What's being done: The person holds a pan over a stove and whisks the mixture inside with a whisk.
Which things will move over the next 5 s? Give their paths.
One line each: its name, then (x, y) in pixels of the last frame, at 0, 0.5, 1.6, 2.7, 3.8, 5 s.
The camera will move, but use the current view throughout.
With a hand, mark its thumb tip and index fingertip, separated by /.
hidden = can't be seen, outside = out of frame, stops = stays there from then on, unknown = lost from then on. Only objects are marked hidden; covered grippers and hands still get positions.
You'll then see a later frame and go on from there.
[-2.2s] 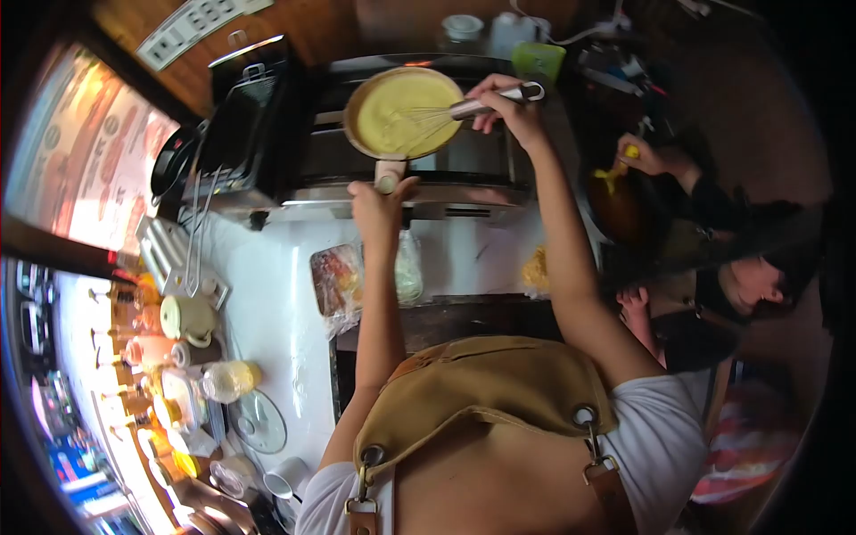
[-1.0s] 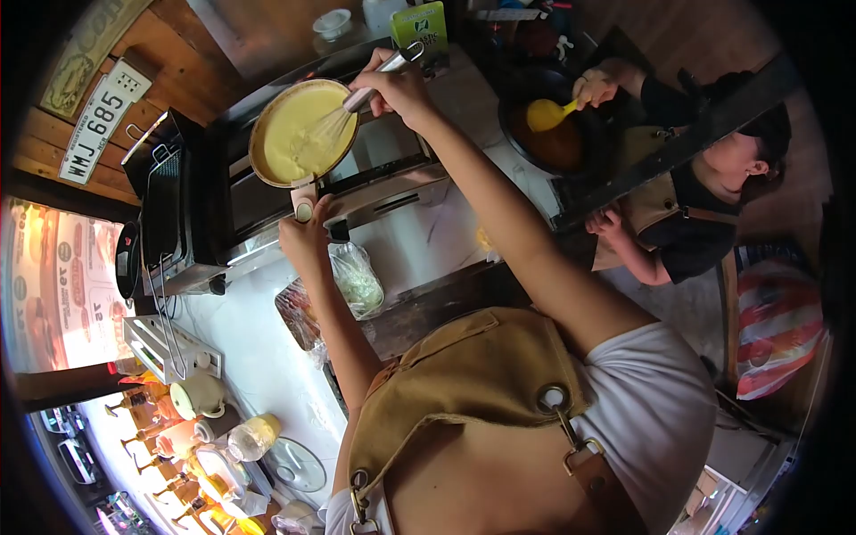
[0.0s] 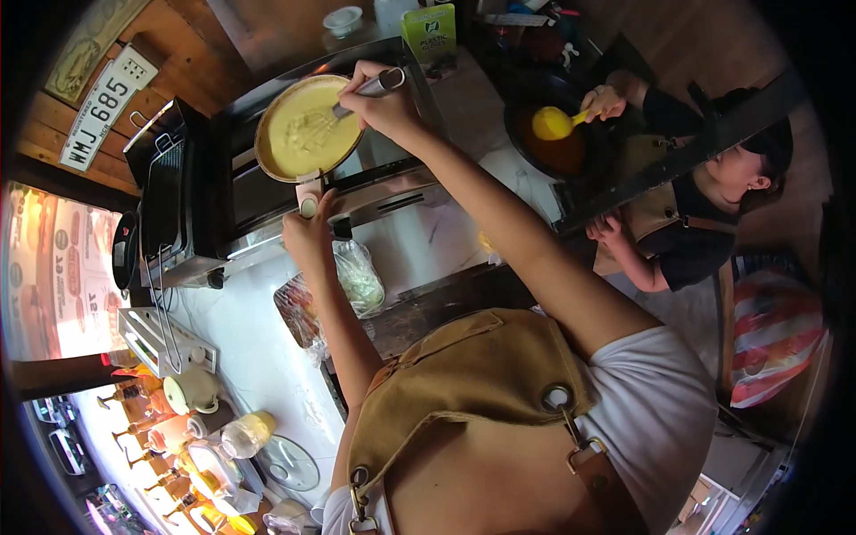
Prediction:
metal wire whisk: (344, 108) (329, 130) (339, 114) (331, 150) (335, 140) (342, 121)
right hand: (338, 96)/(347, 94) (323, 118)/(329, 118) (352, 116)/(352, 101) (362, 172)/(350, 168) (355, 162)/(342, 149) (363, 124)/(356, 116)

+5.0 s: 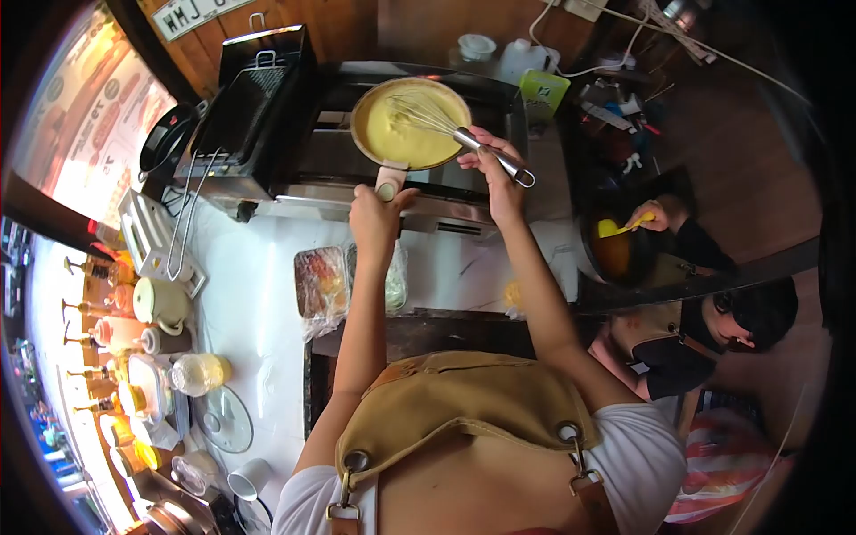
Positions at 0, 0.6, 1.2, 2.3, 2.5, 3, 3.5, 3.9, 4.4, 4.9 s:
metal wire whisk: (463, 136) (457, 142) (456, 185) (456, 184) (457, 180) (458, 183) (476, 189) (474, 192) (477, 188) (470, 187)
right hand: (480, 149)/(475, 139) (464, 169)/(463, 160) (474, 219)/(468, 211) (471, 222)/(477, 214) (469, 221)/(476, 211) (471, 221)/(479, 211) (488, 228)/(479, 224) (470, 236)/(475, 223) (476, 229)/(481, 221) (467, 236)/(478, 222)

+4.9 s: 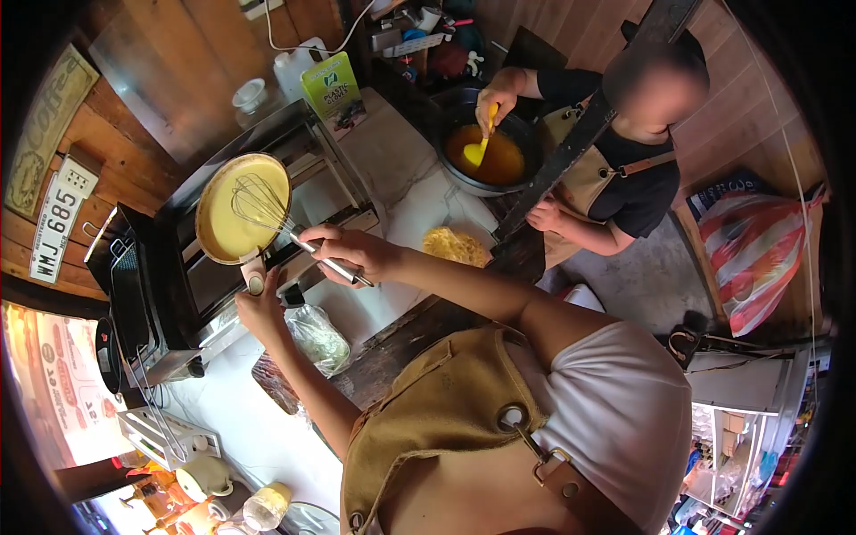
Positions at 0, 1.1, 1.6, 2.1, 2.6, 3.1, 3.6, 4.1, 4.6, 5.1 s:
metal wire whisk: (296, 238) (297, 240) (287, 243) (273, 201) (270, 220) (289, 243) (291, 243) (289, 242) (288, 218) (272, 239)
right hand: (329, 275)/(322, 261) (329, 279)/(322, 268) (321, 271)/(315, 259) (287, 196)/(293, 186) (294, 238)/(294, 231) (320, 273)/(318, 266) (321, 270)/(320, 262) (321, 266)/(318, 256) (318, 224)/(324, 211) (299, 252)/(299, 244)

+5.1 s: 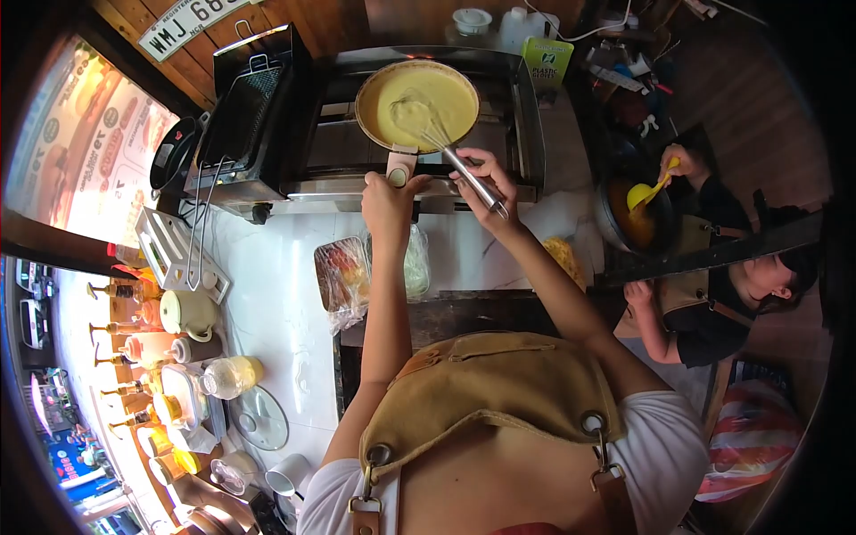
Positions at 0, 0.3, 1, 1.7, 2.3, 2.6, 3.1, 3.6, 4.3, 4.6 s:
metal wire whisk: (448, 151) (462, 142) (479, 125) (468, 127) (450, 127) (466, 128) (464, 152) (463, 127) (452, 138) (461, 122)
right hand: (464, 179)/(472, 173) (470, 169)/(478, 162) (505, 143)/(516, 139) (478, 144)/(489, 139) (469, 137)/(478, 129) (471, 142)/(482, 130) (456, 171)/(469, 163) (448, 140)/(459, 136) (435, 149)/(449, 144) (445, 132)/(456, 129)

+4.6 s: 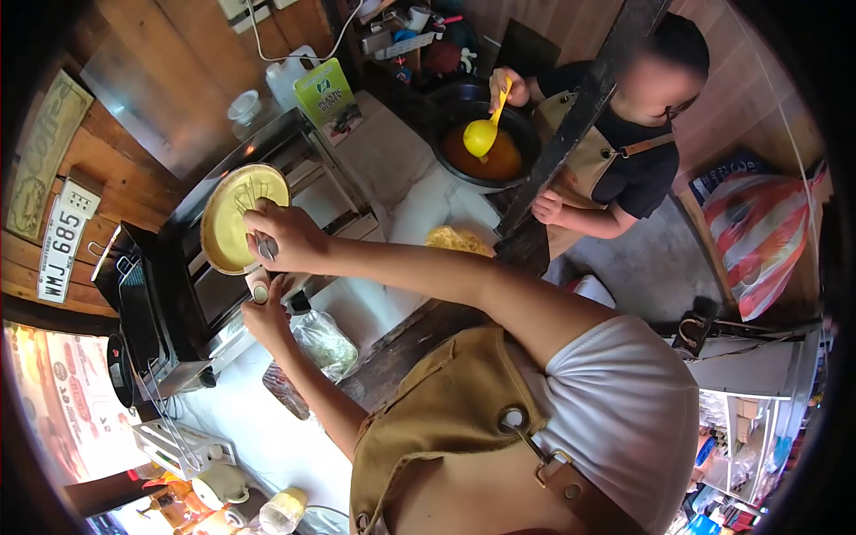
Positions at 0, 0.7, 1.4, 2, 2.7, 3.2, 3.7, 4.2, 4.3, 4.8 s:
metal wire whisk: (257, 225) (250, 217) (237, 228) (245, 244) (265, 229) (247, 224) (247, 236) (247, 248) (245, 237) (260, 249)
right hand: (253, 242)/(257, 235) (240, 230)/(246, 221) (233, 239)/(238, 229) (245, 254)/(251, 241) (257, 244)/(263, 228) (246, 238)/(252, 224) (243, 247)/(250, 234) (250, 257)/(255, 244) (245, 252)/(250, 240) (255, 261)/(262, 248)

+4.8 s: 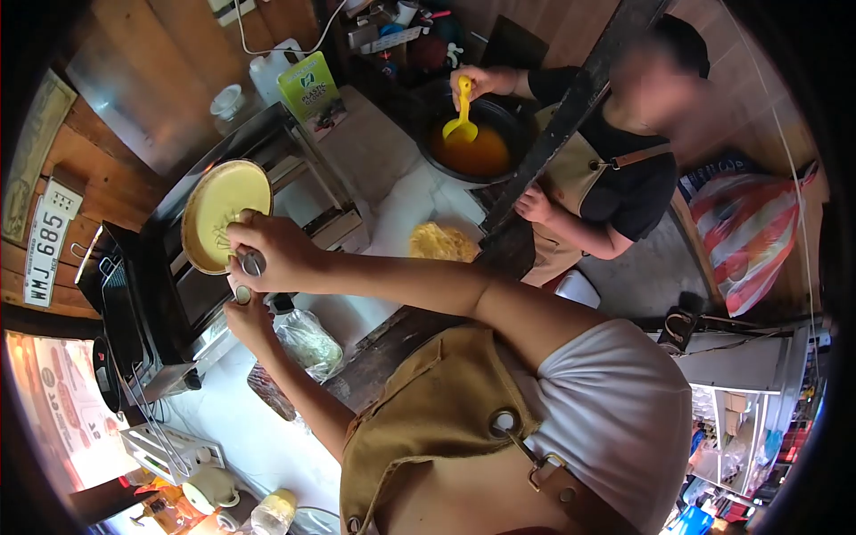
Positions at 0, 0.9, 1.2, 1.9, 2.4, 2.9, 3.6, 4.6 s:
metal wire whisk: (241, 249) (235, 239) (252, 235) (245, 252) (245, 224) (234, 220) (222, 227) (234, 262)
right hand: (236, 260)/(243, 247) (239, 256)/(245, 245) (254, 253)/(258, 244) (247, 261)/(250, 250) (241, 239)/(247, 230) (228, 229)/(235, 222) (214, 239)/(220, 230) (242, 272)/(242, 265)

